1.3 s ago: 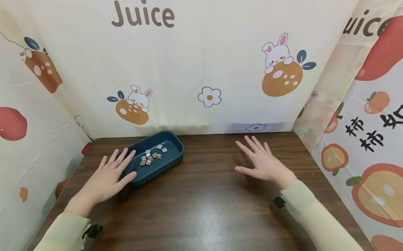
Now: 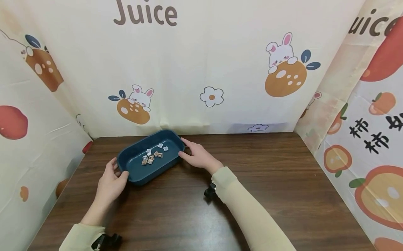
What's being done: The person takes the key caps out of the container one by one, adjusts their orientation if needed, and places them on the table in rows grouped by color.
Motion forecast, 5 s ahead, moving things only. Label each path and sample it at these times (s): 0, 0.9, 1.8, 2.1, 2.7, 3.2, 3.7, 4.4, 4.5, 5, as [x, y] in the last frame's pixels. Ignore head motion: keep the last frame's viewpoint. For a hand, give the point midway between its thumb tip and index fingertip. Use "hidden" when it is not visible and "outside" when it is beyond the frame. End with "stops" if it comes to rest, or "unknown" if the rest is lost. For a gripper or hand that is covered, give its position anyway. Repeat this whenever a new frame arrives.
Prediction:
dark teal plastic container: [150, 158] [175, 154] [203, 151] stops
left hand: [118, 165] [144, 158] [173, 148] [175, 148] stops
right hand: [180, 146] [204, 148] [232, 154] [234, 154] [233, 154] [234, 154] [233, 154] [234, 151] [232, 147] [209, 139]

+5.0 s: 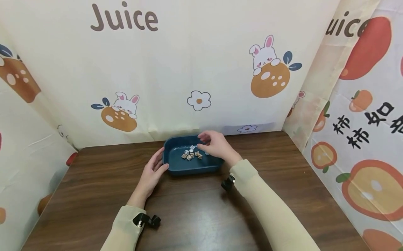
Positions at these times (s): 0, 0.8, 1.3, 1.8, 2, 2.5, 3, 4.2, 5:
white keycap: [186, 152] [186, 152] [186, 151] [186, 152] [186, 149] [186, 146] [187, 146] [190, 148] [187, 163]
right hand: [198, 142] [186, 146] [185, 151] [185, 152] [185, 150] [184, 146] [185, 147] [188, 148] [185, 165]

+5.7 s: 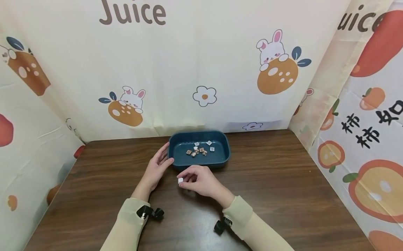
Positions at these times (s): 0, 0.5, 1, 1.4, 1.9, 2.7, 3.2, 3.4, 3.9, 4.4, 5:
right hand: [178, 183] [176, 183] [176, 182] [176, 180] [176, 180] [176, 180] [176, 180] [176, 180] [178, 179] [193, 157] [201, 139]

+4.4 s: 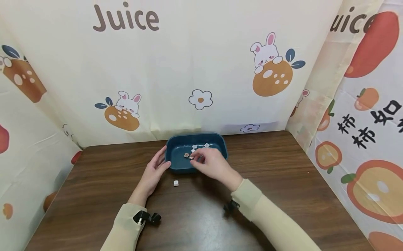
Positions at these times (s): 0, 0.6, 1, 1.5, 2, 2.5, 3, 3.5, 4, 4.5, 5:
right hand: [190, 160] [198, 142] [194, 143] [193, 145] [192, 147] [192, 149] [191, 150] [191, 151] [190, 153] [187, 148] [187, 144]

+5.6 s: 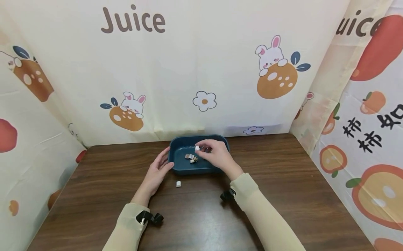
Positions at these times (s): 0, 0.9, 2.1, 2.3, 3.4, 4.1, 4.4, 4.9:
white keycap: [197, 148] [200, 154] [189, 176] [187, 179] [187, 183] stops
right hand: [196, 150] [200, 156] [187, 179] [185, 180] [185, 185] stops

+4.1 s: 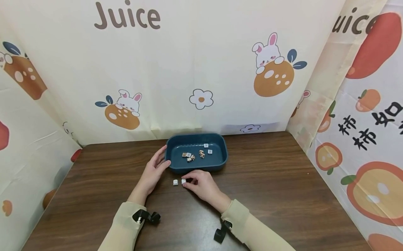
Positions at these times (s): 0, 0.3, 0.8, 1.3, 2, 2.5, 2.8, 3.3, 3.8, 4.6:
right hand: [182, 183] [182, 183] [182, 183] [182, 183] [183, 183] [184, 181] [185, 175] [188, 160] [186, 144] [187, 151]

